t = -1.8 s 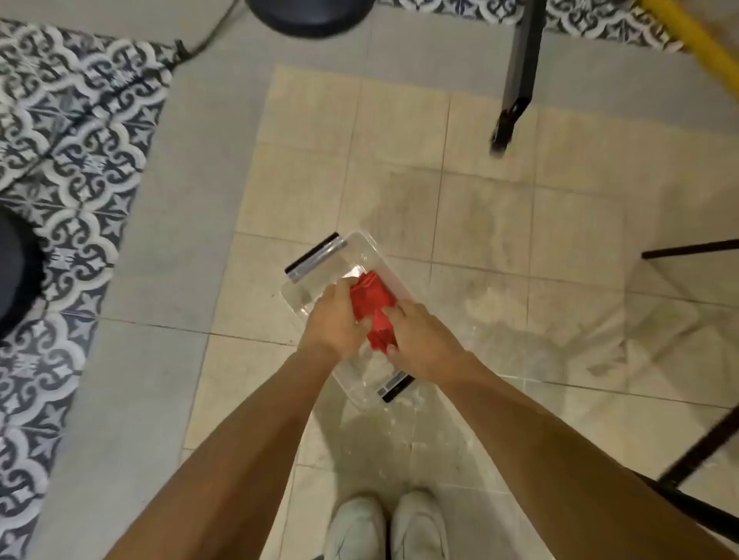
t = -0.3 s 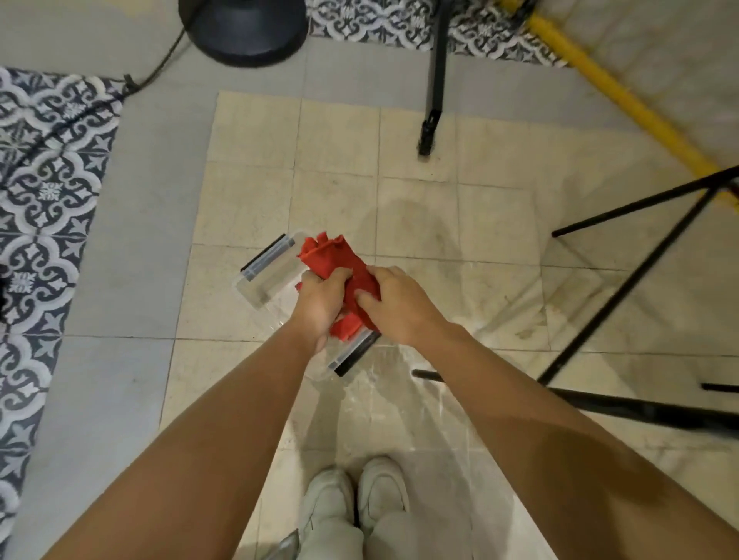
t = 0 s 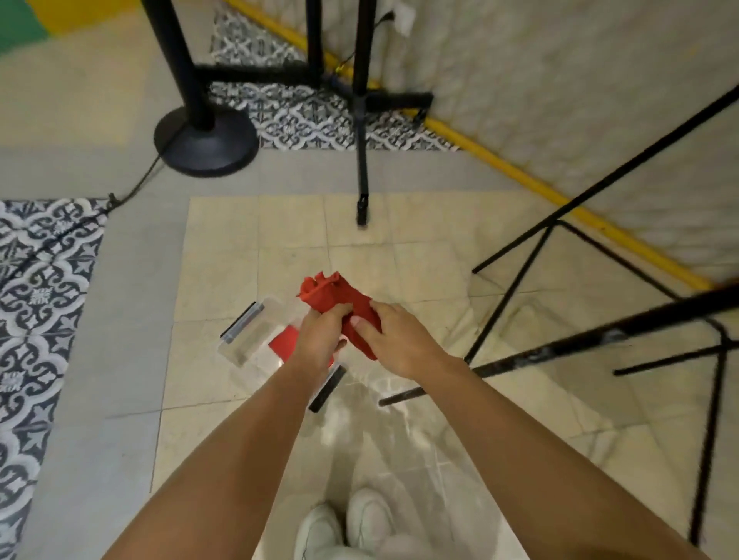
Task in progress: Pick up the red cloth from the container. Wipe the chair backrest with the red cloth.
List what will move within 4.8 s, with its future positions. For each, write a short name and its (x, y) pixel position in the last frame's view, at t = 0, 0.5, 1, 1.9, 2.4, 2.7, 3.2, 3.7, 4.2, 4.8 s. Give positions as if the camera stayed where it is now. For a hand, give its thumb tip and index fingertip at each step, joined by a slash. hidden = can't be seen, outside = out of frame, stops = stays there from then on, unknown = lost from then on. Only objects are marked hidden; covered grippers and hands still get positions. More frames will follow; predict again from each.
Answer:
red cloth: (342, 308) (507, 315) hidden hidden hidden hidden hidden hidden hidden hidden
left hand: (349, 305)/(354, 300) (544, 328)/(531, 303) unknown
right hand: (352, 315)/(361, 305) (545, 339)/(527, 323) unknown

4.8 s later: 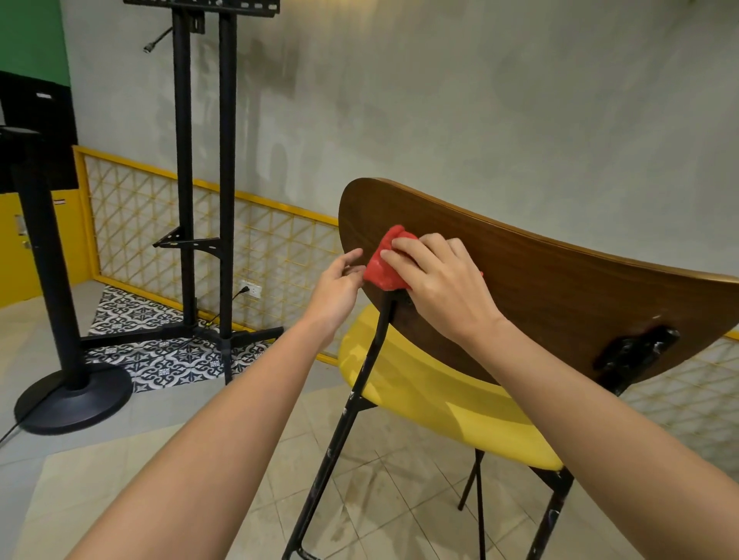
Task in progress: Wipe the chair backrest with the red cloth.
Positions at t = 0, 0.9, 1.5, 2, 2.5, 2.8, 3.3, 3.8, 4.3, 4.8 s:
red cloth: (394, 260) (385, 302) (386, 308) (404, 301) (394, 290) (394, 277) (376, 302) (398, 299) (407, 284) (403, 289)
left hand: (367, 268)/(364, 249) (345, 282)/(347, 260) (346, 279)/(346, 260) (356, 276)/(355, 258) (361, 275)/(359, 259) (362, 275)/(362, 259) (338, 262)/(363, 264) (351, 263)/(368, 262) (364, 261)/(370, 262) (364, 262)/(371, 266)
right hand: (406, 279)/(392, 247) (395, 318)/(378, 299) (395, 320)/(376, 303) (419, 321)/(400, 291) (405, 310)/(390, 281) (409, 302)/(389, 272) (390, 317)/(383, 303) (416, 322)/(399, 292) (417, 316)/(409, 289) (418, 319)/(403, 290)

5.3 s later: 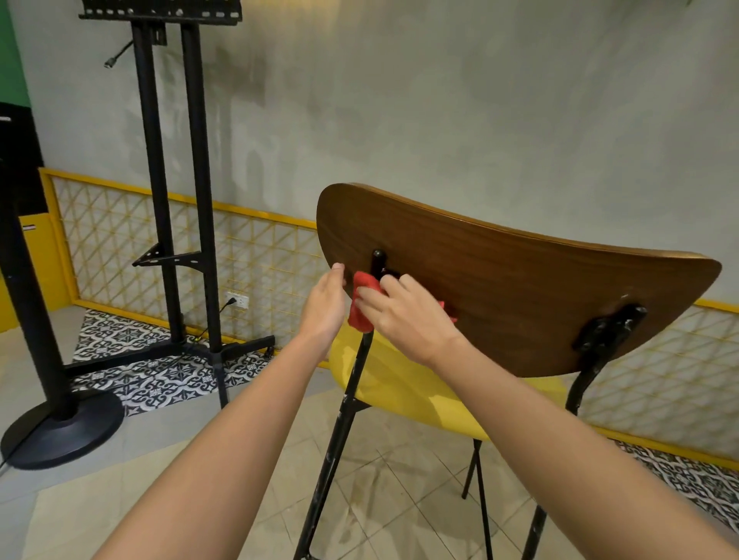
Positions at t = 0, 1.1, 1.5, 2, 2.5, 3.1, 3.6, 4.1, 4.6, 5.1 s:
red cloth: (368, 301) (365, 313) (365, 306) (363, 309) (371, 304) (373, 288) (363, 293) (366, 296) (383, 290) (389, 285)
left hand: (335, 262)/(344, 264) (347, 274)/(346, 264) (347, 266)/(345, 263) (336, 263)/(344, 260) (342, 260)/(347, 250) (345, 262)/(349, 253) (335, 275)/(335, 267) (334, 273)/(337, 264) (346, 272)/(346, 263) (343, 279)/(347, 271)
right hand: (378, 315)/(364, 302) (373, 327)/(358, 315) (377, 323)/(363, 312) (374, 333)/(363, 318) (382, 316)/(371, 301) (384, 304)/(372, 284) (372, 306)/(359, 287) (376, 310)/(363, 292) (394, 308)/(379, 282) (400, 300)/(389, 273)

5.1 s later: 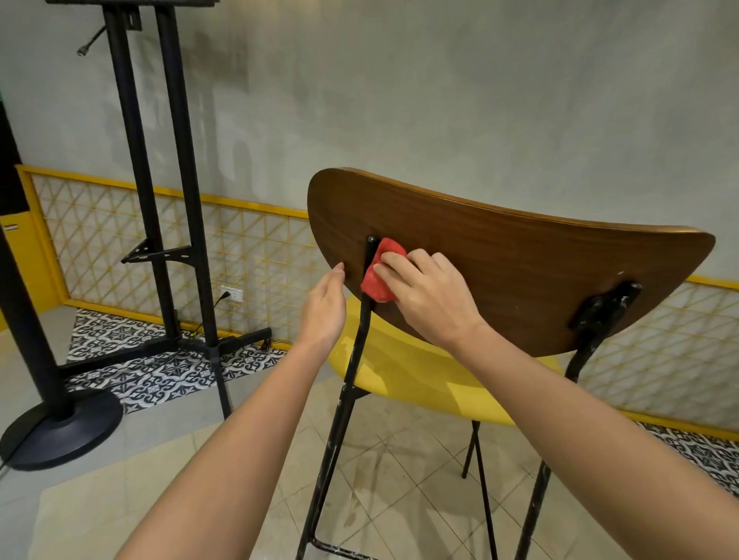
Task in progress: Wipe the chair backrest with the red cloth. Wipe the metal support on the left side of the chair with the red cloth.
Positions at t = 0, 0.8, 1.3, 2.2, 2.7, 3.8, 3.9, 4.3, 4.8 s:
red cloth: (385, 271) (356, 335) (351, 348) (350, 370) (369, 383) (347, 350) (344, 362) (342, 364) (340, 381)
left hand: (337, 268)/(341, 259) (320, 315)/(335, 314) (332, 328)/(346, 334) (329, 328)/(340, 335) (338, 325)/(349, 334) (316, 343)/(328, 348) (314, 348)/(327, 352) (311, 381)/(326, 382) (301, 399)/(315, 399)
right hand: (396, 286)/(383, 259) (370, 355)/(361, 346) (372, 372)/(356, 356) (366, 392)/(349, 373) (370, 364)/(358, 350) (360, 364)/(348, 353) (357, 378)/(346, 366) (352, 380)/(341, 364) (354, 393)/(338, 381)

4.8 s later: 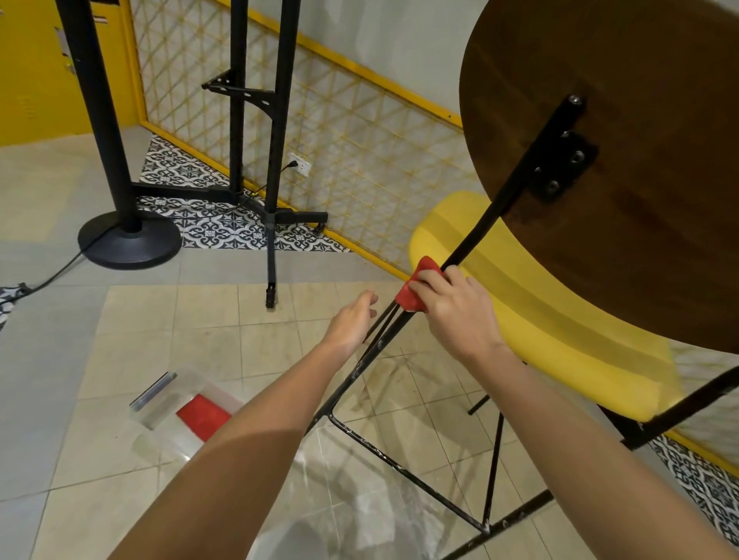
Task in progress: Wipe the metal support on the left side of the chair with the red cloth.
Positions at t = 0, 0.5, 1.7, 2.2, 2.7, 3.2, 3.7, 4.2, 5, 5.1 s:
red cloth: (420, 285) (414, 286) (415, 296) (404, 303) (407, 309) (394, 348) (361, 354) (365, 384) (403, 339) (393, 349)
left hand: (369, 289)/(380, 295) (372, 277)/(383, 285) (381, 270)/(384, 275) (370, 270)/(375, 276) (379, 275)/(383, 281) (396, 292)/(397, 309) (358, 325)/(350, 317) (368, 353)/(364, 340) (410, 335)/(396, 306) (399, 343)/(386, 317)
right hand: (431, 304)/(418, 285) (428, 304)/(416, 287) (427, 319)/(415, 298) (421, 340)/(412, 321) (424, 342)/(413, 316) (382, 336)/(387, 296) (406, 358)/(410, 317) (393, 364)/(403, 319) (425, 370)/(422, 323) (424, 366)/(420, 322)

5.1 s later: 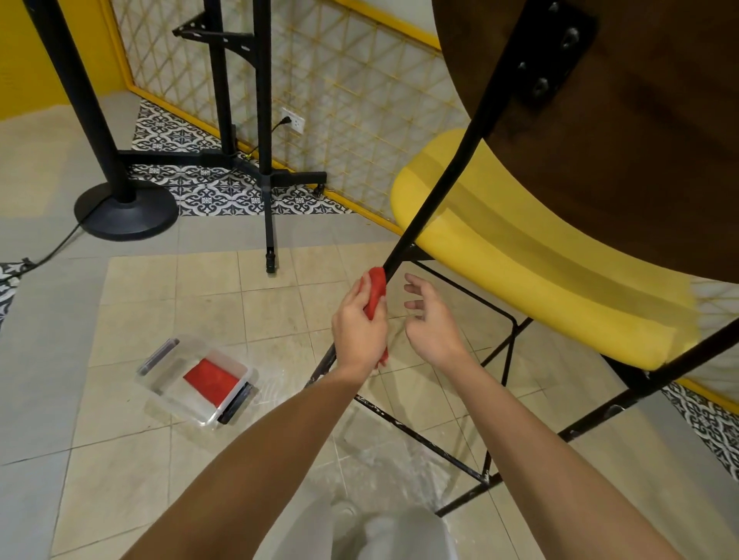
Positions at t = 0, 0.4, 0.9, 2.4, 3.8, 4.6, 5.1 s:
red cloth: (376, 304) (379, 304) (359, 327) (366, 314) (332, 332) (343, 352) (340, 358)
left hand: (382, 296)/(369, 270) (385, 295)/(370, 272) (365, 309)/(370, 283) (373, 280)/(375, 272) (335, 302)/(332, 289) (340, 325)/(344, 319) (336, 331)/(338, 325)
right hand: (410, 320)/(406, 273) (392, 320)/(393, 277) (393, 331)/(390, 283) (415, 315)/(420, 270) (360, 320)/(378, 293) (353, 341)/(365, 311) (351, 341)/(358, 317)

